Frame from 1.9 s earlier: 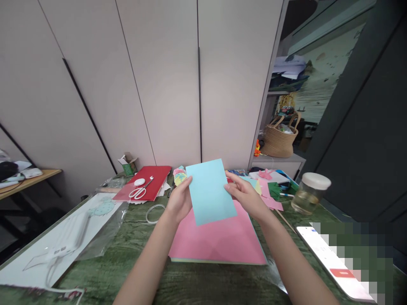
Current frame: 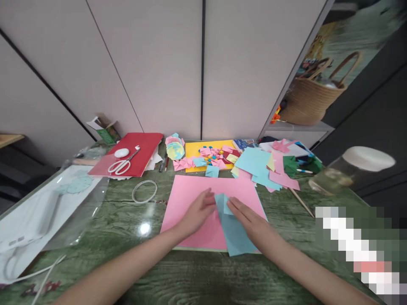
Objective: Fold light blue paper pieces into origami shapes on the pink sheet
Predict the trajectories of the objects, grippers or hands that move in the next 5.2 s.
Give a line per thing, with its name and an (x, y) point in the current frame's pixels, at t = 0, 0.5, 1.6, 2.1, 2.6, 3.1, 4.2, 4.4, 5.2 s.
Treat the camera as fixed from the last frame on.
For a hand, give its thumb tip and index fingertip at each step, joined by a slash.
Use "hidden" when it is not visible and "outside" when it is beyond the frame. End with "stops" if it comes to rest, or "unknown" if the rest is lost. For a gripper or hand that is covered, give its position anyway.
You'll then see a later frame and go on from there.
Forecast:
light blue paper sheet: (235, 227) (234, 218) (223, 217) stops
left hand: (216, 204)/(217, 189) (213, 227)/(214, 202) (216, 218)/(222, 197) (214, 216)/(221, 201) (213, 215)/(218, 202) (212, 217)/(217, 201) (213, 215)/(215, 204) (213, 215)/(215, 200) unknown
right hand: (252, 219)/(229, 202) (251, 215)/(230, 195) (233, 223)/(219, 208) (233, 226)/(218, 213) (233, 227)/(217, 217) stops

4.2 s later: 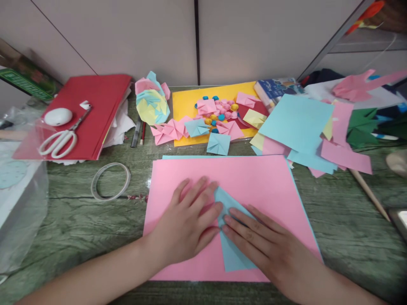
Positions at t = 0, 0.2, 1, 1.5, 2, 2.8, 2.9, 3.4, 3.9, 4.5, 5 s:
right hand: (253, 247)/(226, 235) (253, 247)/(226, 234) (254, 247)/(226, 235) (249, 252)/(226, 235) (249, 252)/(225, 236) (247, 254)/(225, 234) (248, 253)/(226, 234) (251, 250)/(225, 234) (251, 250)/(226, 234) stops

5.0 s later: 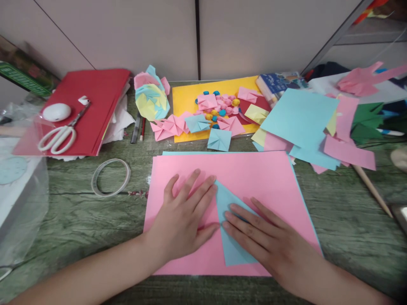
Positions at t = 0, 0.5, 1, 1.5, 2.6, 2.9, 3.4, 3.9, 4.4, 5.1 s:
light blue paper sheet: (237, 230) (236, 230) (236, 230) hidden (238, 233) (241, 237) (243, 246) (246, 256) (252, 251) (251, 251)
left hand: (219, 225)/(219, 190) (218, 224)/(218, 189) (214, 215)/(218, 188) (208, 207)/(216, 189) (221, 214)/(220, 191) (224, 223)/(222, 194) (227, 232)/(224, 199) (228, 243)/(223, 203) (229, 246)/(222, 201) (228, 245)/(222, 197)
right hand: (253, 242)/(226, 230) (251, 245)/(226, 230) (247, 249)/(226, 231) unknown

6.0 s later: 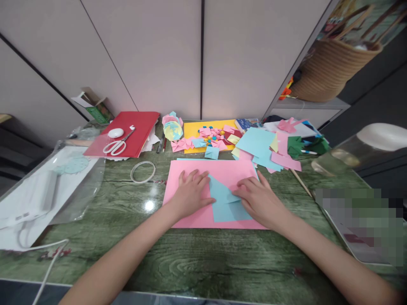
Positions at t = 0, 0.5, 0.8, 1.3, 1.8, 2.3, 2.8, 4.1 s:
light blue paper sheet: (228, 203) (228, 203) (229, 204) (227, 206) (228, 206) (229, 206) (227, 206) (227, 193)
left hand: (215, 200)/(211, 180) (215, 200)/(213, 180) (215, 202)/(216, 182) (216, 203)/(216, 181) (216, 203)/(217, 185) (216, 203)/(216, 186) (216, 204)/(215, 185) (216, 213)/(221, 197)
right hand: (243, 198)/(234, 195) (258, 210)/(248, 205) (252, 199)/(243, 197) (224, 184)/(213, 176) (234, 188)/(223, 185) (256, 212)/(245, 207) (231, 200)/(237, 196) (242, 188)/(233, 182)

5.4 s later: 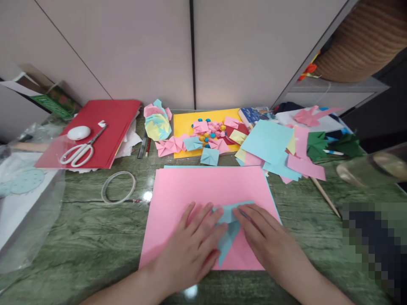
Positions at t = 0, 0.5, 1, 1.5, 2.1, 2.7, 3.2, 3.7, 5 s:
left hand: (216, 251)/(226, 228) (218, 254)/(229, 229) (220, 255)/(231, 231) (219, 248)/(222, 221) (220, 256)/(226, 222) (220, 256)/(228, 232) (216, 273)/(215, 268) (217, 286)/(215, 274) (219, 250)/(222, 230)
right hand: (250, 231)/(234, 214) (249, 239)/(230, 215) (242, 238)/(228, 214) (232, 236)/(225, 210) (231, 239)/(226, 212) (229, 240)/(225, 213) stops

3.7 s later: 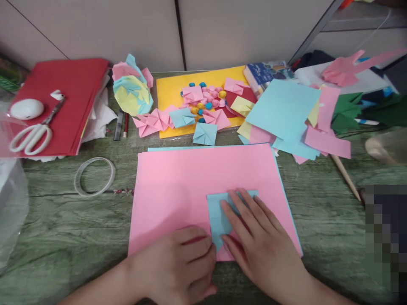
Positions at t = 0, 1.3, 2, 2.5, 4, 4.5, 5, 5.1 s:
left hand: (212, 286)/(210, 272) (215, 244)/(218, 221) (214, 244)/(219, 220) (215, 246)/(219, 221) (217, 252)/(224, 225) (217, 253)/(222, 227) (214, 252)/(220, 230) (214, 252)/(221, 228)

